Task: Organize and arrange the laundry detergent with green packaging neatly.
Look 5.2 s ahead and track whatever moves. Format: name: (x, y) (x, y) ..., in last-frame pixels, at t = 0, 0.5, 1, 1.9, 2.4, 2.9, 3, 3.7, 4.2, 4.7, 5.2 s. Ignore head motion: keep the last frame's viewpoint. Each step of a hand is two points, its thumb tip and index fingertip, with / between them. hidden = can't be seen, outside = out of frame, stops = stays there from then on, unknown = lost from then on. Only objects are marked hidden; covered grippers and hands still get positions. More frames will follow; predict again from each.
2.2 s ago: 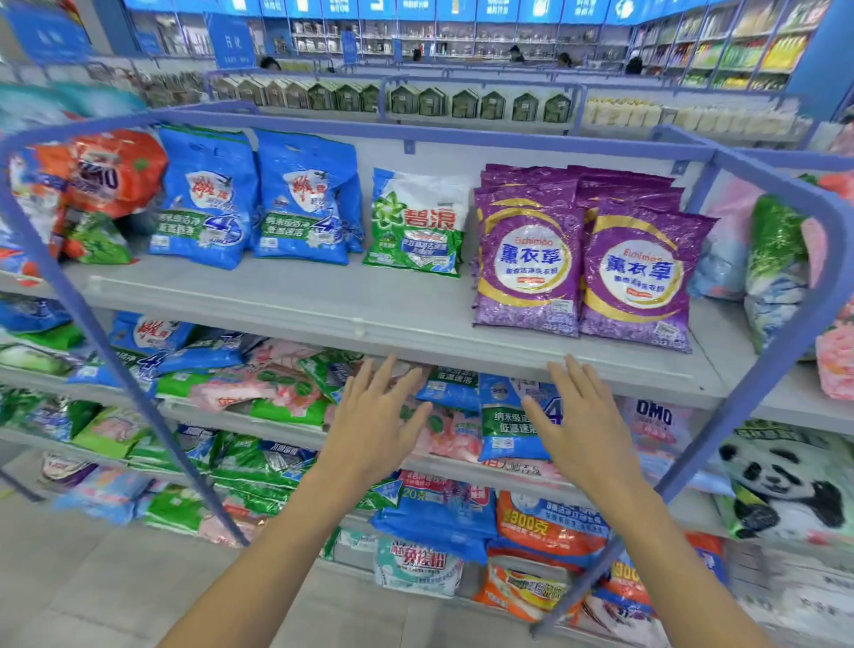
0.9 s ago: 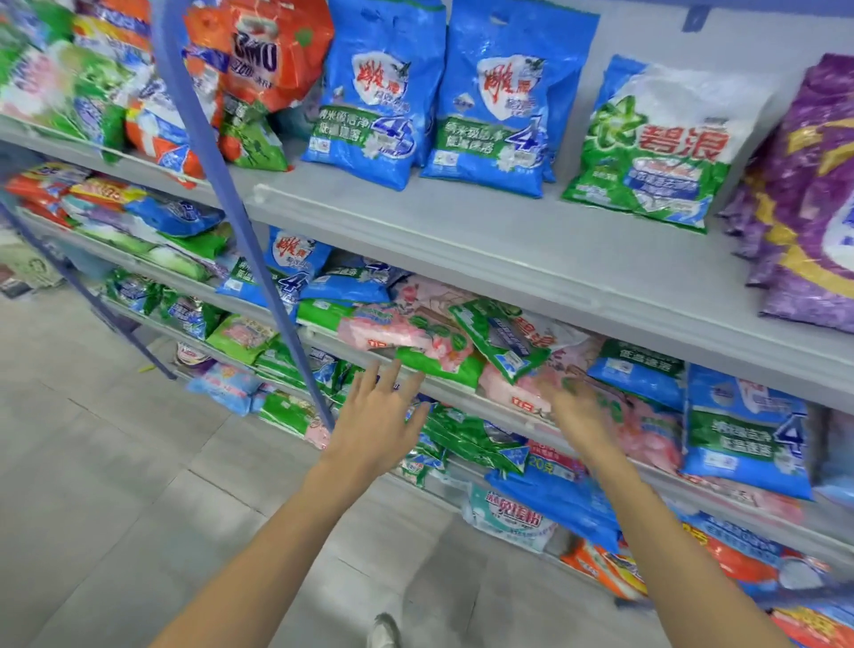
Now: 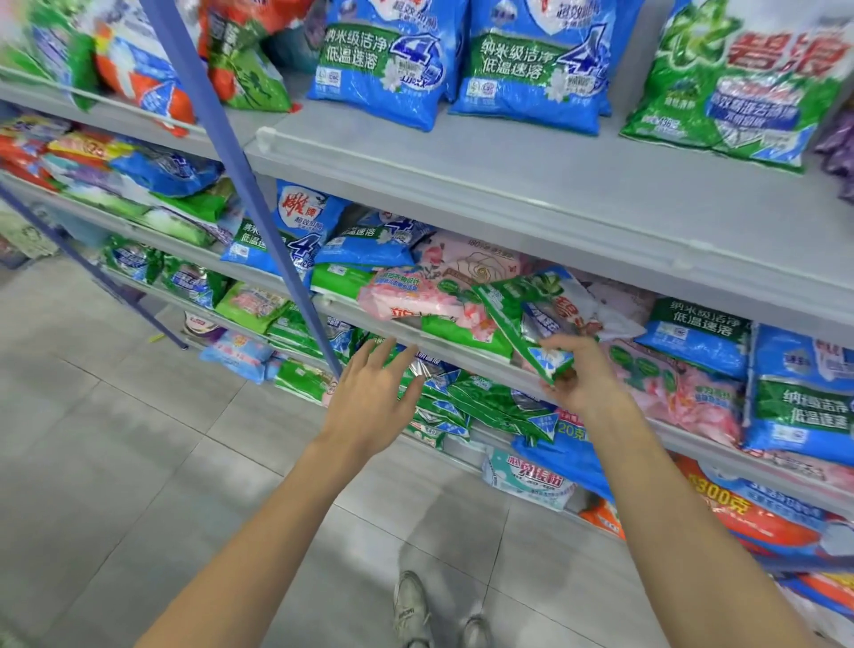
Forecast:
green and white Ariel detergent bag: (550, 315) (532, 393) (320, 362) (45, 149) (41, 75) (37, 2) outside outside outside (312, 321) outside
green and white Ariel detergent bag: (60, 47) (60, 47) (60, 47) (60, 47) (77, 26) (105, 53) (95, 48) outside (33, 57) (285, 145) (515, 74)
left hand: (418, 380)/(411, 347) (368, 405)/(352, 372) (168, 380)/(174, 353) outside (8, 6)/outside (46, 34)/(47, 22) (37, 26)/(51, 21) outside outside (125, 2)/(234, 63) (472, 1)/(477, 33)
right hand: (536, 351)/(543, 347) (534, 393)/(530, 391) (313, 391)/(333, 357) (16, 189)/(99, 166) unknown

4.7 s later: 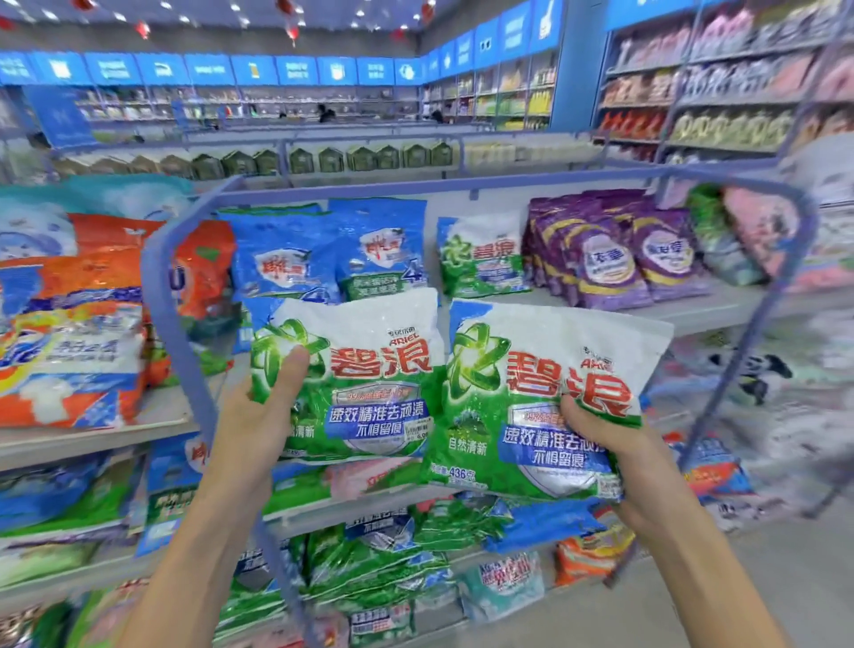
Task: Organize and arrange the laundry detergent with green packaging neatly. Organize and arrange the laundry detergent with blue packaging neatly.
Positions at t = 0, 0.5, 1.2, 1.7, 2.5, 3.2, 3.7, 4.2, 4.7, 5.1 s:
green and white Ariel detergent bag: (544, 401) (593, 295) (494, 262) (492, 265) (480, 227) stops
green and white Ariel detergent bag: (350, 378) (427, 301) (431, 287) (454, 288) (505, 263) (492, 273) stops
left hand: (294, 339)/(278, 348) (409, 280)/(399, 288) (429, 265)/(400, 284) (450, 269)/(428, 284) (483, 246)/(479, 254) (496, 304)/(469, 276) (484, 308)/(465, 292) (483, 320)/(456, 318) (541, 401)/(494, 377) (558, 447)/(517, 421)
right hand: (567, 423)/(544, 384) (601, 300)/(592, 288) (503, 260)/(507, 252) (511, 243)/(511, 243) (536, 220)/(530, 225) (512, 309)/(523, 273) (520, 304)/(525, 282) (537, 312)/(539, 301) (605, 391)/(597, 360) (624, 427)/(625, 402)

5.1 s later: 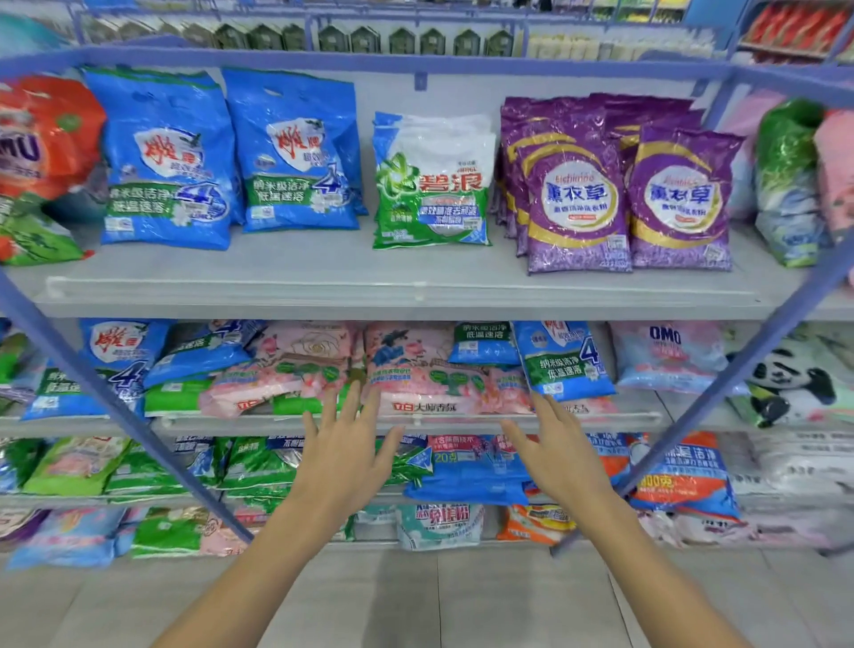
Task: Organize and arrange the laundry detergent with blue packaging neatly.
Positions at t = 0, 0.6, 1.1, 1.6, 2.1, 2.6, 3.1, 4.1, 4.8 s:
blue Diao detergent bag: (563, 358) (563, 358) (563, 352) (579, 358) (587, 400) (556, 410) (444, 340) (305, 176) (307, 190)
blue Diao detergent bag: (483, 342) (483, 342) (483, 342) (493, 342) (487, 358) (404, 409) (220, 387) (115, 189) (154, 179)
left hand: (401, 423)/(376, 381) (487, 383)/(464, 358) (494, 342)/(458, 337) (496, 360)/(486, 347) (486, 369)/(484, 360) (407, 434)/(407, 415) (210, 412)/(215, 375) (85, 178)/(101, 177) (132, 176)/(96, 138)
right hand: (507, 417)/(537, 387) (558, 380)/(581, 358) (568, 377)/(587, 367) (578, 379)/(585, 364) (593, 423)/(581, 410) (578, 475)/(546, 432) (475, 438)/(449, 381) (292, 191)/(310, 182) (290, 193)/(304, 182)

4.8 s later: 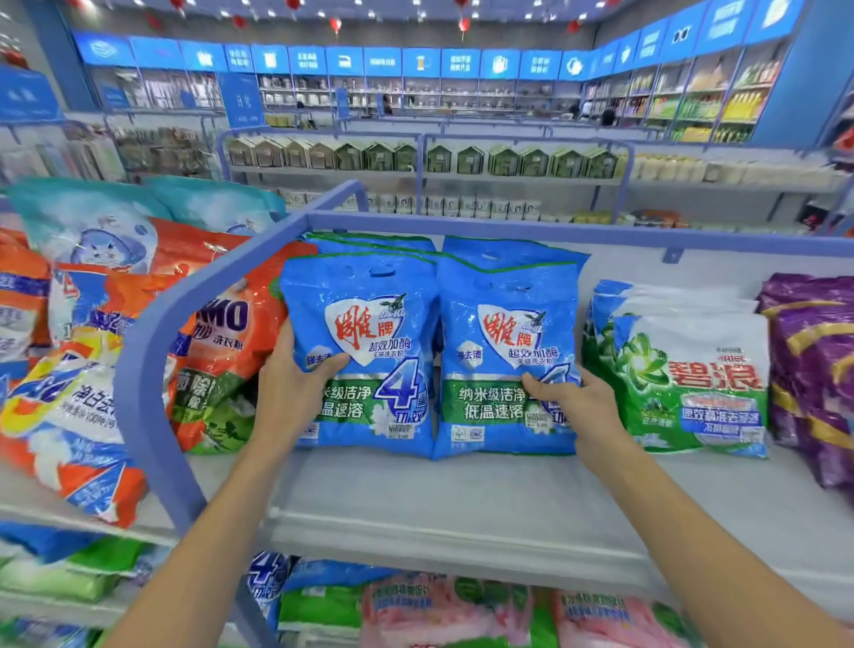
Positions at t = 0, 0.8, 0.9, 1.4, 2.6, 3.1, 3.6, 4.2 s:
blue Diao detergent bag: (507, 358) (512, 352) (515, 353) (524, 335) stops
blue Diao detergent bag: (360, 354) (366, 348) (367, 349) (371, 273) stops
blue Diao detergent bag: (267, 577) (267, 577) (267, 577) (267, 577) (267, 577) (267, 577) (216, 559) (168, 584)
blue Diao detergent bag: (334, 575) (334, 575) (334, 575) (334, 575) (334, 575) (334, 575) (353, 530) (357, 598)
left hand: (348, 359)/(317, 315) (417, 435)/(367, 344) (416, 437)/(368, 346) (394, 440)/(362, 360) outside (191, 606)/(177, 567) (223, 573)/(187, 576) (186, 636)/(187, 595)
right hand: (522, 384)/(532, 367) (455, 410)/(490, 352) (452, 409)/(487, 351) (471, 436)/(487, 380) outside/(376, 647) (346, 577)/(394, 548) (338, 543)/(377, 553) (320, 600)/(370, 620)

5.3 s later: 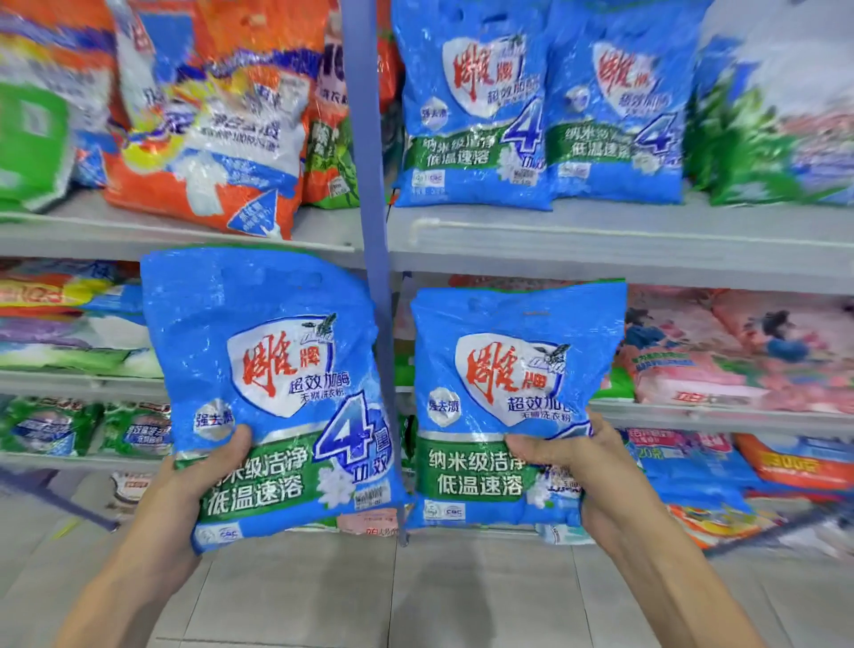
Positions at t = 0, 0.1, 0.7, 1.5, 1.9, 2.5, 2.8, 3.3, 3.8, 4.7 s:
blue Diao detergent bag: (274, 394) (274, 386) (444, 221) (498, 67) (469, 135) (473, 123) (468, 131) (458, 134) (473, 127) (473, 127)
blue Diao detergent bag: (514, 405) (527, 401) outside (735, 51) (645, 122) (670, 91) (658, 98) (648, 96) (648, 108) (648, 108)
left hand: (250, 444)/(267, 419) (258, 444)/(265, 414) (411, 326)/(374, 283) (485, 96)/(472, 96) (441, 129)/(413, 131) (528, 208)/(516, 94) (530, 205)/(506, 97) (531, 202)/(506, 95) (542, 205)/(523, 100) (414, 391)/(363, 333)
right hand: (512, 459)/(515, 412) (528, 461)/(529, 407) outside/(791, 271) (711, 119)/(711, 86) (650, 121)/(653, 121) (610, 176)/(641, 86) (587, 209)/(623, 100) (580, 204)/(616, 110) (582, 211)/(611, 116) (578, 372)/(571, 312)

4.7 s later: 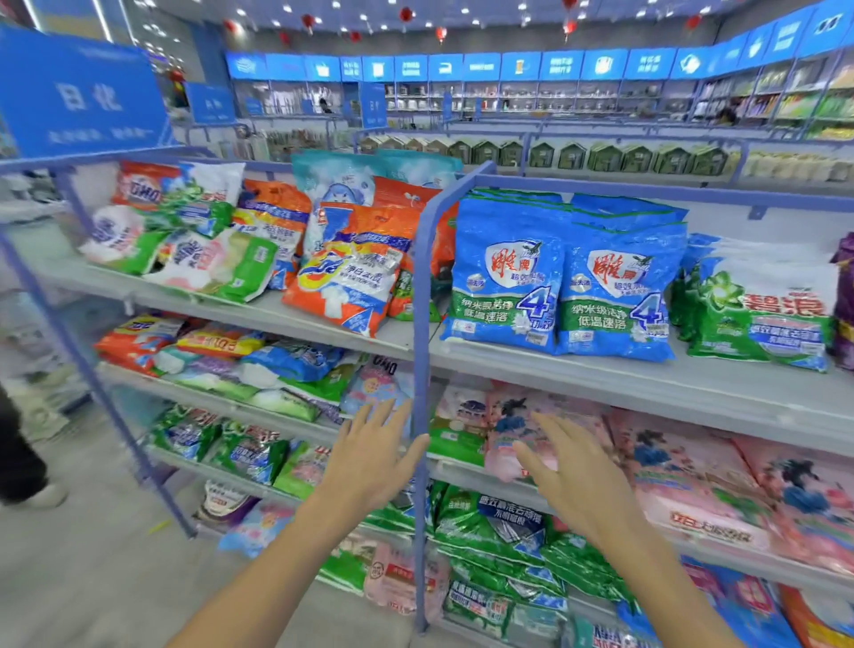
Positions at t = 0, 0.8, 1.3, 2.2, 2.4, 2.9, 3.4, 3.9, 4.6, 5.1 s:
blue Diao detergent bag: (296, 359) (296, 359) (296, 359) (282, 363) (278, 366) (264, 415) (301, 443) (515, 502) (654, 312) (644, 289)
left hand: (422, 436)/(403, 398) (177, 447)/(174, 420) (183, 414)/(180, 396) (238, 375)/(240, 373) (234, 360)/(255, 376) (247, 422)/(264, 417) (289, 414)/(301, 418) (472, 454)/(494, 444) (611, 288)/(609, 291) (619, 290)/(592, 265)
right hand: (514, 441)/(529, 408) (270, 426)/(306, 403) (277, 375)/(313, 377) (282, 364)/(312, 376) (278, 385)/(284, 384) (251, 450)/(276, 432) (336, 461)/(347, 451) (537, 546)/(577, 530) (674, 343)/(693, 326) (653, 318)/(662, 307)

